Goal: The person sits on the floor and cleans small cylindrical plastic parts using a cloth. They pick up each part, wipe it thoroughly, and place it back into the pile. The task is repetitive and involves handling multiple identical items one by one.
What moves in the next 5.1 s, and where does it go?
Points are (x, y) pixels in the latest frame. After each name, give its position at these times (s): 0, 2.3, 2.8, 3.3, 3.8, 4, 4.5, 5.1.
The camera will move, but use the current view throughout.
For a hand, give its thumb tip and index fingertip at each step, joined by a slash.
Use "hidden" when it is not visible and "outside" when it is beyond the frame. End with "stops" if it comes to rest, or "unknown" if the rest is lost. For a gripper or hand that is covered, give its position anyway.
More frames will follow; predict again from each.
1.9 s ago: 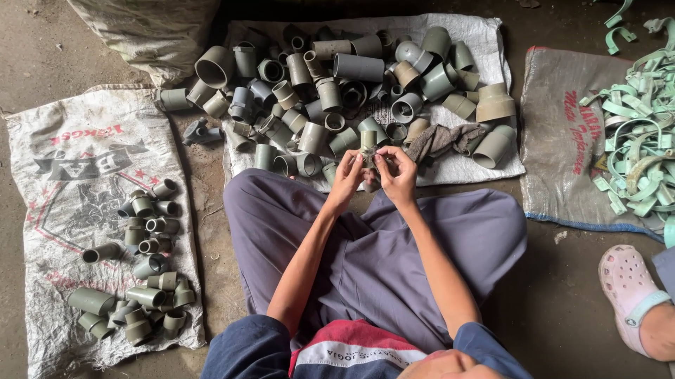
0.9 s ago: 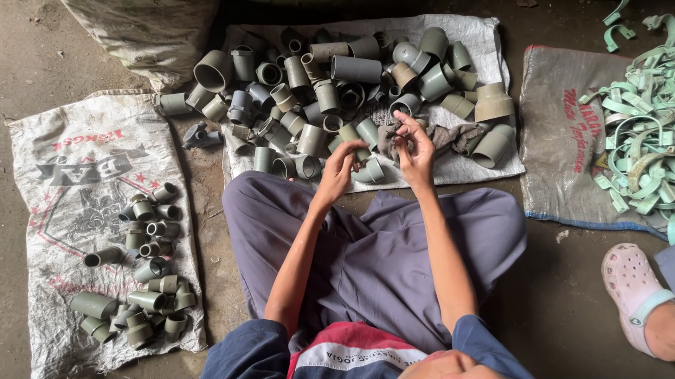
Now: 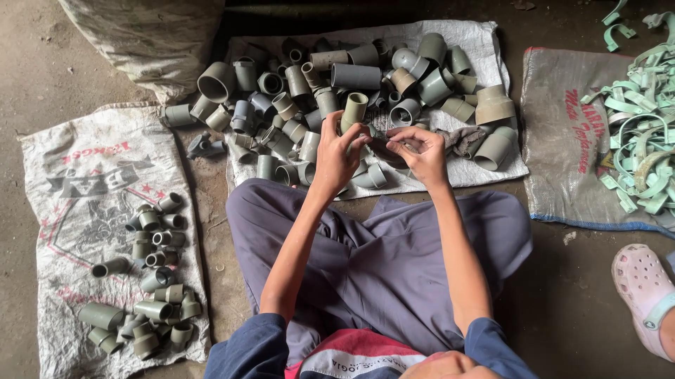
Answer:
gray-brown cloth rag: (422, 145) (385, 61) (397, 102) (384, 141) (376, 148) (375, 144) (383, 157) (352, 151)
olive-green pipe adapter: (354, 111) hidden (329, 61) (345, 120) (340, 145) (347, 148) (333, 147) (311, 146)
left hand: (369, 135)/(366, 134) (285, 3)/outside (349, 78)/(350, 77) (344, 126)/(339, 105) (353, 154)/(361, 146) (365, 160)/(362, 144) (355, 153)/(343, 141) (321, 137)/(308, 138)
right hand: (384, 140)/(390, 136) outside (415, 71)/(421, 62) (384, 123)/(384, 116) (361, 161)/(374, 154) (364, 158)/(376, 155) (355, 179)/(364, 160) (356, 159)/(356, 145)

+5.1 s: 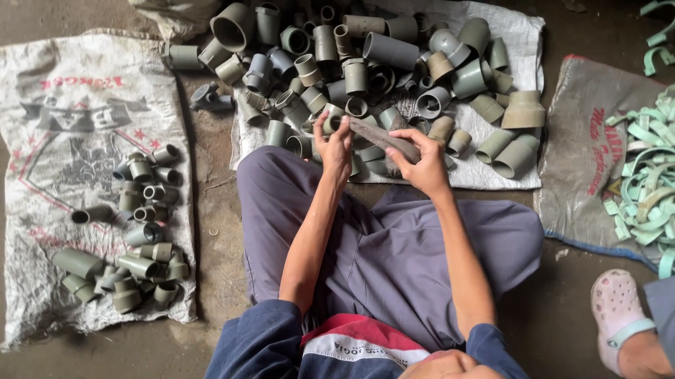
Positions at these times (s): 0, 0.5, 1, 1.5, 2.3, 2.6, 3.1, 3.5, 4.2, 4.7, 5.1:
gray-brown cloth rag: (385, 140) (390, 135) (397, 135) (397, 133) (402, 139) (403, 137) (404, 136) (412, 137) (425, 146) (375, 96) (367, 122)
olive-green pipe adapter: (333, 123) (362, 130) (376, 128) (371, 124) (379, 129) (380, 126) (382, 125) (380, 125) (396, 136) (408, 131) (401, 139)
left hand: (346, 115)/(331, 113) (346, 121)/(359, 116) (362, 117)/(377, 109) (376, 124)/(365, 110) (380, 125)/(375, 118) (381, 125)/(377, 119) (384, 126)/(379, 118) (383, 125)/(375, 122) (371, 125)/(378, 131) (338, 51)/(346, 65) (368, 105)/(370, 75)
right hand: (387, 149)/(391, 135) (392, 135)/(387, 127) (401, 135)/(395, 129) (401, 134)/(396, 127) (394, 136)/(391, 131) (394, 137)/(399, 127) (393, 134)/(398, 129) (389, 140)/(404, 123) (402, 145)/(404, 129) stops

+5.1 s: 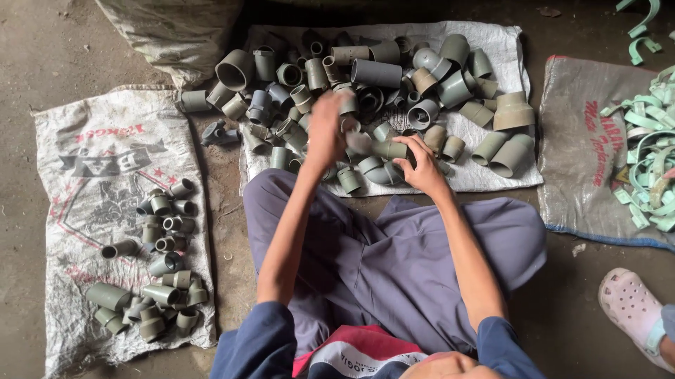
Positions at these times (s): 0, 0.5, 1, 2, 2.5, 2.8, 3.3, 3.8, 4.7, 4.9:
gray-brown cloth rag: (356, 139) (411, 143) (396, 159) (405, 137) (402, 135) (380, 141) (369, 149) (364, 150) (363, 165) (363, 165)
olive-green pipe adapter: (390, 151) (390, 143) (404, 141) (474, 94) (550, 124) (421, 131) (395, 150) (390, 150) (254, 198) (208, 270)
left hand: (356, 124)/(353, 98) (385, 158)/(373, 164) (397, 161)/(386, 166) (359, 179)/(338, 186) (344, 127)/(335, 132) (360, 152)/(353, 151) (363, 158)/(355, 156) (365, 160)/(357, 155) (252, 222)/(240, 219) (206, 289)/(194, 292)
right hand: (392, 158)/(393, 140) (405, 148)/(404, 149) (412, 122)/(402, 130) (489, 79)/(474, 83) (533, 109)/(547, 122) (410, 133)/(427, 116) (372, 158)/(389, 134) (371, 163)/(391, 139) (366, 170)/(370, 163) (373, 170)/(375, 168)

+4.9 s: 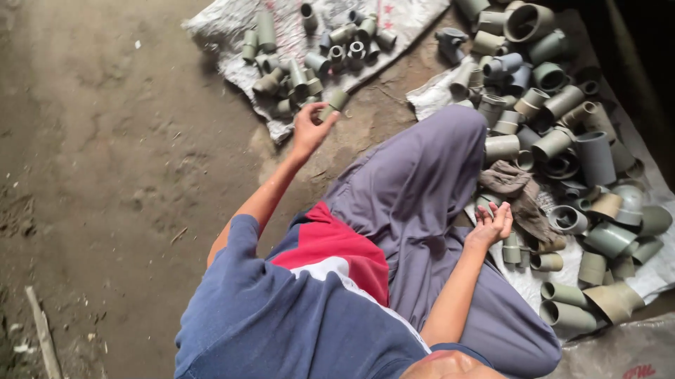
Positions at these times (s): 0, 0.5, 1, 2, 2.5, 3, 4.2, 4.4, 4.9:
gray-brown cloth rag: (517, 192) (517, 192) (517, 192) (531, 203) (642, 221) outside (610, 298) stops
olive-green pipe adapter: (333, 103) (281, 81) (287, 81) (287, 81) (287, 81) (287, 81) hidden hidden hidden
tan pipe fitting: (604, 206) (604, 206) (604, 206) (604, 206) (604, 206) (604, 206) (604, 206) (607, 210) (628, 181)
left hand: (338, 114)/(327, 105) (280, 90)/(266, 81) (267, 105)/(261, 99) (267, 172)/(261, 176) (344, 131)/(341, 132) (479, 128)/(478, 125) (575, 217)/(588, 206) (590, 232)/(603, 204) (637, 185)/(635, 177)
right hand: (509, 203)/(507, 204) (507, 212)/(503, 208) (506, 232)/(500, 227) (477, 186)/(485, 174) outside outside (658, 331)/(658, 336) (662, 330)/(661, 334) (654, 330)/(654, 335)

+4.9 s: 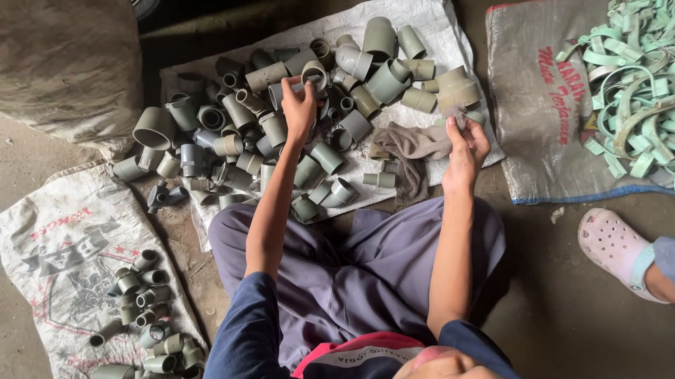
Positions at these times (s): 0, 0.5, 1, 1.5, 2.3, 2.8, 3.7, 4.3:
gray-brown cloth rag: (413, 147) (439, 148) (459, 160) (455, 158) (465, 158) (464, 155) (460, 154) (459, 160)
tan pipe fitting: (313, 74) (328, 71) stops
small gray-green pipe socket: hidden hidden (361, 83) (359, 98) hidden hidden hidden (384, 124)
left hand: (309, 83)/(303, 79) (346, 119)/(357, 101) (348, 84)/(359, 75) (359, 110)/(355, 90) (420, 119)/(431, 99) (433, 109)/(450, 66) (430, 105)/(432, 87) (378, 195)/(387, 183)
right hand: (449, 117)/(455, 116) (533, 139)/(537, 143) (524, 141)/(531, 139) (517, 140)/(524, 136) (523, 139)/(529, 135) (517, 139)/(523, 136) (514, 138)/(518, 135) (522, 138)/(528, 134)

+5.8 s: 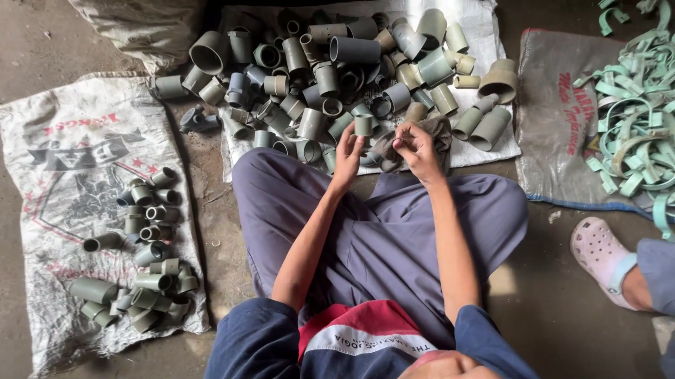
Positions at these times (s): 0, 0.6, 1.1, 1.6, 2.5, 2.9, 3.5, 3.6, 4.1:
gray-brown cloth rag: (427, 142) (438, 143) (433, 141) (436, 140) (441, 140) (438, 141) (440, 139) (442, 140) (445, 133)
small green pipe coupling: (363, 126) (378, 143) (370, 139) (387, 131) (390, 132) (386, 134) (384, 132) (382, 133) (387, 126)
left hand: (363, 138)/(361, 120) (385, 146)/(385, 140) (372, 137)/(373, 136) (377, 144)/(379, 126) (384, 146)/(383, 126) (378, 144)/(380, 128) (382, 140)/(383, 130) (384, 140)/(385, 132) (386, 131)/(391, 136)
right hand: (391, 137)/(396, 138) (383, 130)/(391, 132) (378, 130)/(387, 131) (382, 131)/(388, 133) (395, 123)/(392, 132) (392, 126)/(391, 130) (392, 126)/(393, 129) (391, 125)/(393, 129) (392, 120)/(393, 126)

